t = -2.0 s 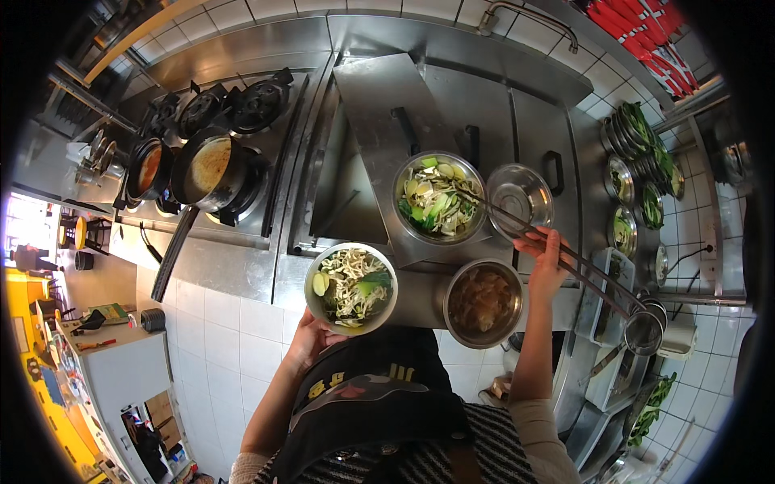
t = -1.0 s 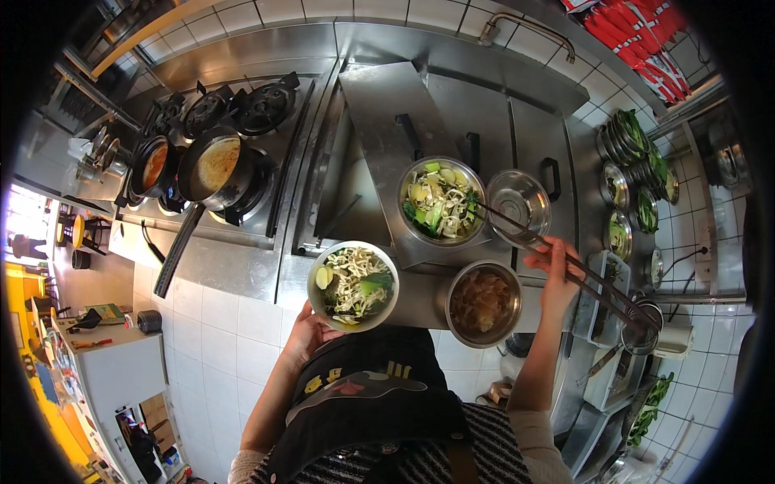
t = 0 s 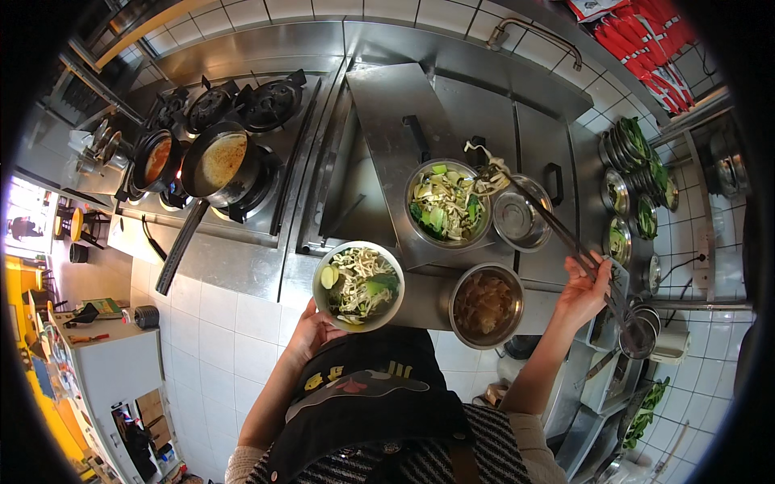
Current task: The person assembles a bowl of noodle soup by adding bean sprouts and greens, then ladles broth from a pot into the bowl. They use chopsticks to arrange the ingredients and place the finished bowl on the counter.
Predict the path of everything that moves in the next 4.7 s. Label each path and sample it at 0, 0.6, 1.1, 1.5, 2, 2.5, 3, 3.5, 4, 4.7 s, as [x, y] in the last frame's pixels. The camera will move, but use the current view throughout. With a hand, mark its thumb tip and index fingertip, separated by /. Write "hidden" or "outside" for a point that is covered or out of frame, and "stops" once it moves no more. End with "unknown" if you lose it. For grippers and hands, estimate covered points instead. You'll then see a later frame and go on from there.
white bowl of noodles and greens: [358, 286] [359, 286] [359, 286] [360, 285] [364, 284] [364, 283] [359, 284] [344, 285] stops
pair of long dark chopsticks: [569, 242] [547, 284] [564, 258] [559, 234] [494, 326] [517, 309] [545, 271] [529, 249] [532, 255] [547, 246]
clump of noodles and bean sprouts: [489, 172] [466, 208] [480, 183] [496, 175] [351, 282] hidden hidden hidden hidden hidden
right hand: [609, 264]/[591, 251] [531, 253]/[520, 248] [587, 260]/[571, 250] [617, 276]/[600, 262] [500, 308]/[485, 306] [524, 288]/[503, 288] [540, 252]/[535, 245] [528, 233]/[512, 231] [522, 233]/[511, 230] [545, 230]/[532, 229]

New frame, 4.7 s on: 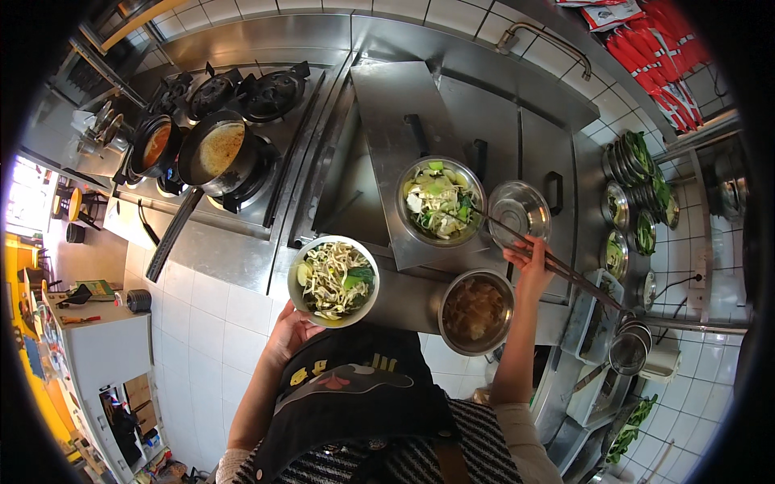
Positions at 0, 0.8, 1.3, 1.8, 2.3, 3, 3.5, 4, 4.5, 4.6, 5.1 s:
white bowl of noodles and greens: [333, 281] [335, 280] [335, 280] [335, 277] [383, 249] [407, 282] [393, 283] [355, 282] [302, 289] [303, 287] [302, 282]
pair of long dark chopsticks: [542, 255] [549, 263] [430, 314] [442, 327] [525, 269] [637, 305] [590, 347] [654, 340] [521, 247] [517, 237] [523, 218]
left hand: [309, 313]/[310, 293] [309, 312]/[311, 295] [321, 313]/[328, 288] [318, 317]/[319, 278] [346, 288]/[348, 230] [367, 321]/[371, 243] [348, 321]/[365, 259] [318, 323]/[330, 281] [295, 331]/[297, 306] [300, 327]/[301, 303] [277, 352]/[284, 339]
right hand: [541, 239]/[528, 237] [566, 249]/[546, 243] [424, 292]/[411, 286] [485, 313]/[464, 302] [576, 268]/[547, 263] [672, 308]/[655, 307] [654, 362]/[629, 337] [666, 319]/[641, 301] [527, 232]/[525, 222] [531, 227]/[522, 213] [538, 208]/[529, 186]

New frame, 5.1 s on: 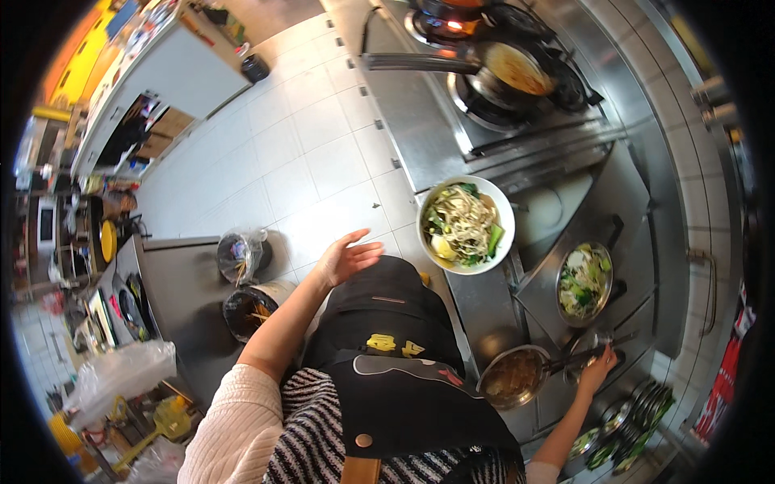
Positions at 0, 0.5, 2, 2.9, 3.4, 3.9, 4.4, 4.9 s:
pair of long dark chopsticks: [585, 356] [557, 351] hidden hidden hidden [589, 352] hidden hidden
left hand: [356, 233]/[369, 231] [303, 320]/[302, 324] [328, 387]/[331, 396] [312, 349]/[318, 355] [259, 254]/[261, 262] [298, 236]/[297, 244] [308, 168]/[310, 176] [418, 71]/[434, 95]
right hand: [595, 361]/[608, 343] [488, 332]/[490, 308] [388, 212]/[391, 210] [347, 266]/[358, 266] [410, 286]/[413, 292] [578, 361]/[586, 354] [592, 365]/[601, 366] [583, 383]/[596, 376]

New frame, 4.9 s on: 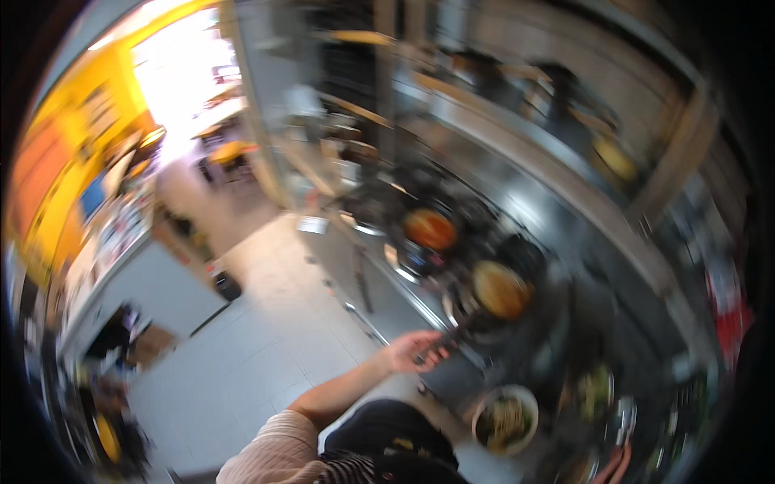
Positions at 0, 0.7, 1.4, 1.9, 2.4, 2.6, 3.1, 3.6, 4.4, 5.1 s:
pair of long dark chopsticks: hidden outside outside [518, 475] [504, 449] [504, 438] [519, 446] [495, 431] outside outside
long-handled steel saucepan: [496, 294] [500, 297] [501, 335] [500, 346] [465, 318] [458, 311] [464, 305] [471, 308] [470, 315] [506, 380]
left hand: [433, 329]/[449, 342] [431, 354]/[433, 355] [398, 410]/[401, 407] [389, 418]/[394, 416] [365, 403]/[372, 398] [359, 394]/[366, 389] [360, 375]/[369, 372] [363, 372]/[375, 369] [354, 378]/[365, 375] [382, 429]/[395, 428]
right hand: [619, 449]/[626, 440] outside outside [519, 467]/[520, 463] [505, 441]/[505, 440] [504, 420]/[503, 420] [532, 437]/[521, 435] [494, 410]/[494, 414] outside outside

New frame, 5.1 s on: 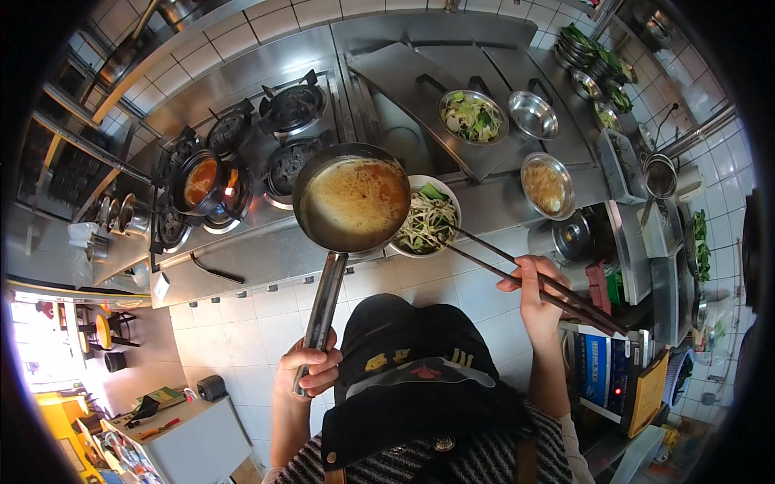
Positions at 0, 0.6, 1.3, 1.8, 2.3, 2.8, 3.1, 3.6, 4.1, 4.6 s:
pair of long dark chopsticks: [533, 282] [532, 278] [536, 286] [536, 287] [501, 277] [508, 267] [509, 267] [511, 265] [544, 276] [477, 279]
long-handled steel saucepan: [352, 198] [368, 200] [373, 195] [370, 194] [369, 190] [365, 185] [364, 184] [368, 182] [366, 174] [353, 168]
left hand: [319, 357]/[326, 344] [339, 356]/[339, 347] [344, 348]/[340, 338] [344, 342]/[336, 335] [344, 339]/[336, 331] [345, 337]/[336, 329] [348, 335]/[338, 326] [353, 336]/[341, 321] [339, 327]/[331, 318] [327, 329]/[320, 318]
right hand: [527, 262]/[517, 264] [525, 262]/[515, 261] [527, 269]/[518, 267] [528, 268]/[518, 267] [490, 259]/[482, 256] [502, 251]/[495, 251] [503, 250]/[494, 251] [501, 250]/[494, 245] [531, 253]/[522, 254] [467, 277]/[469, 269]

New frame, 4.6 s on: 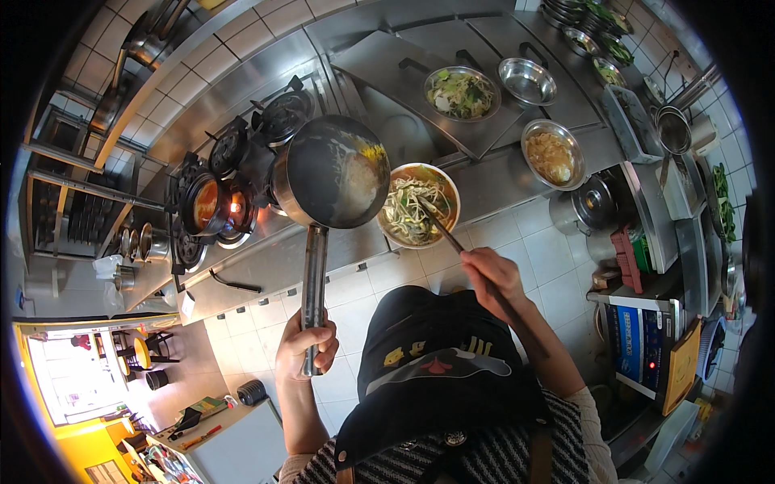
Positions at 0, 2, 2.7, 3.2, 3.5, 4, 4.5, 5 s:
pair of long dark chopsticks: [477, 267] [483, 263] [472, 263] [474, 262] [474, 267] [477, 262] [492, 241] [515, 232]
long-handled steel saucepan: [332, 172] hidden [317, 177] stops
right hand: [467, 266]/[467, 257] [467, 250]/[462, 247] [449, 247]/[447, 243] [456, 244]/[450, 243] [450, 249]/[449, 248] [456, 244]/[453, 245] [474, 222]/[469, 227] [535, 212]/[521, 219]

